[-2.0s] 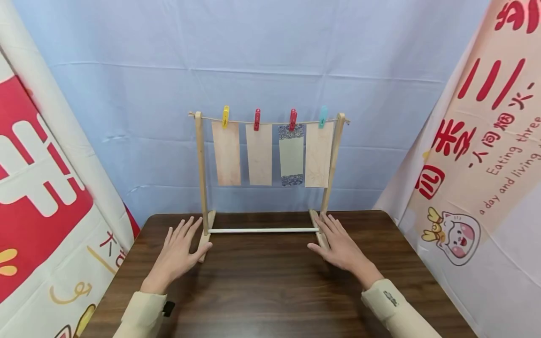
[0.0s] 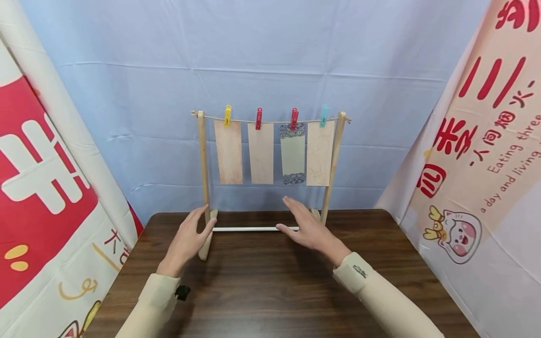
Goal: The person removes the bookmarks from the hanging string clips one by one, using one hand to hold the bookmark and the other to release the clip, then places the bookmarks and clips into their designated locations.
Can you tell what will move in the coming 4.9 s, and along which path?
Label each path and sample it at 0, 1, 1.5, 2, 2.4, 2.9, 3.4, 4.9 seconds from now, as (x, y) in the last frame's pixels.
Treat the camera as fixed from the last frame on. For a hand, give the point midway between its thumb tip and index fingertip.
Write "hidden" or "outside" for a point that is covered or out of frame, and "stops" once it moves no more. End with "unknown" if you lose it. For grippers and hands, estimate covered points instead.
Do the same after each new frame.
left hand: (219, 212) (221, 199) (221, 195) (222, 192) unknown
right hand: (286, 212) (277, 201) (274, 194) (267, 185) (262, 176) (252, 163) (248, 150) (233, 116)

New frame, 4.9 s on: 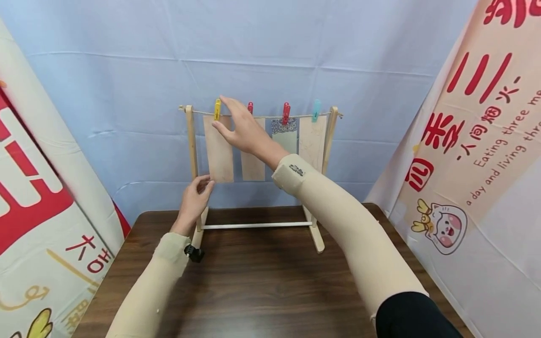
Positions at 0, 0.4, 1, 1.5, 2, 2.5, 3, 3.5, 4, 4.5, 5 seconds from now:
pinkish beige paper bookmark: (220, 149) (220, 149) (220, 152) (219, 153) (219, 153) (218, 155) (217, 159) (214, 162) (212, 168) (207, 174) (202, 179)
yellow plastic clip: (217, 109) (217, 109) (218, 111) (218, 113) (218, 114) (218, 119) (218, 118) (218, 116) (219, 115) (223, 112) (232, 124)
left hand: (220, 179) (220, 182) (220, 185) (219, 185) (218, 184) (217, 186) (216, 189) (213, 192) (211, 197) (207, 202) (202, 208)
right hand: (223, 111) (222, 109) (223, 107) (223, 108) (223, 111) (224, 116) (225, 115) (226, 116) (226, 116) (229, 113) (238, 127)

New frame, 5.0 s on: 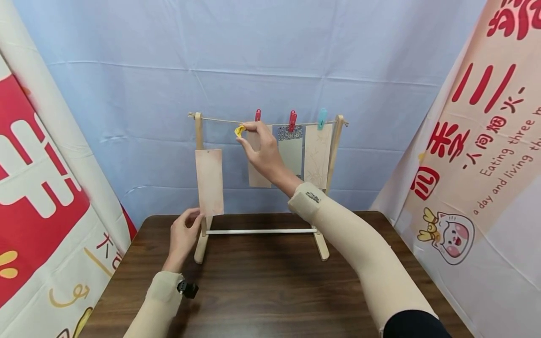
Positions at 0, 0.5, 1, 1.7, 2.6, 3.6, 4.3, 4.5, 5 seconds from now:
pinkish beige paper bookmark: (210, 183) (205, 187) (202, 191) (196, 198) (188, 205) (183, 217) (177, 228) (177, 230) (177, 236)
yellow plastic clip: (240, 131) (252, 144) (259, 153) (282, 166) (307, 189) (331, 218) (339, 228) (341, 229) (343, 235)
left hand: (209, 212) (205, 218) (204, 222) (196, 228) (189, 236) (181, 248) (174, 258) (172, 259) (171, 263)
right hand: (246, 133) (257, 147) (265, 156) (289, 167) (314, 189) (336, 218) (346, 228) (346, 229) (349, 233)

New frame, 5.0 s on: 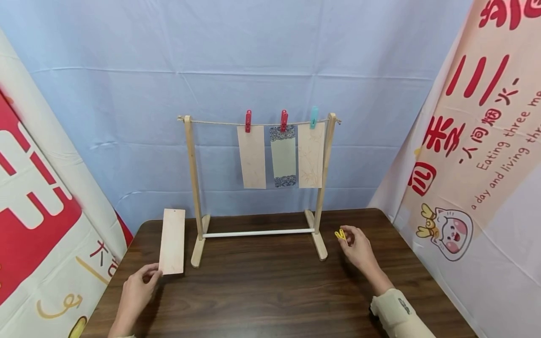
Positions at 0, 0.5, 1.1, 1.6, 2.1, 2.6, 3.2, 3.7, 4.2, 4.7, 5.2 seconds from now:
pinkish beige paper bookmark: (172, 241) (175, 241) (173, 246) (174, 252) (173, 252) (171, 254) (168, 258) (171, 259) (166, 269) stops
yellow plastic clip: (341, 235) (339, 238) (339, 241) (338, 244) (340, 245) (339, 247) (339, 247) (339, 247) (337, 246) hidden hidden
left hand: (167, 269) (169, 269) (169, 269) (169, 269) (168, 270) (168, 272) (167, 272) (166, 272) (166, 268) (172, 259) (182, 252)
right hand: (347, 232) (345, 237) (345, 240) (345, 243) (346, 244) (345, 245) (346, 244) (347, 245) (345, 237) (341, 232) (334, 228)

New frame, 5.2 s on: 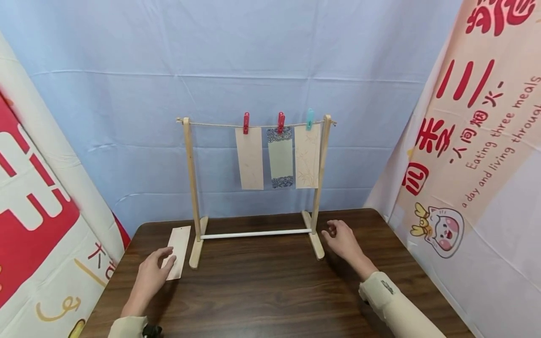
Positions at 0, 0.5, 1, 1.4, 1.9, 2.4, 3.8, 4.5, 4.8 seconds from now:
left hand: (180, 253) (189, 242) (198, 233) (205, 227) (212, 221) (220, 216) (234, 203) (240, 197) (242, 195)
right hand: (331, 227) (322, 223) (314, 216) (308, 210) (300, 201) (292, 192) (278, 169) (271, 157) (268, 154)

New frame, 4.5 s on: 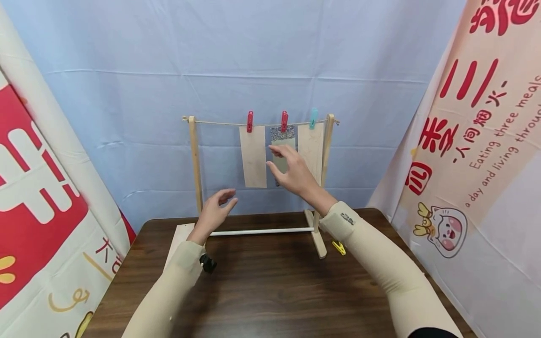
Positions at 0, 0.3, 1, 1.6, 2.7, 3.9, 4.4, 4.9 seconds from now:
left hand: (244, 195) (246, 193) (251, 187) (255, 187) (254, 191) (248, 194) stops
right hand: (275, 156) (272, 152) (265, 140) (262, 127) (255, 117) (256, 120) (256, 121) (259, 118)

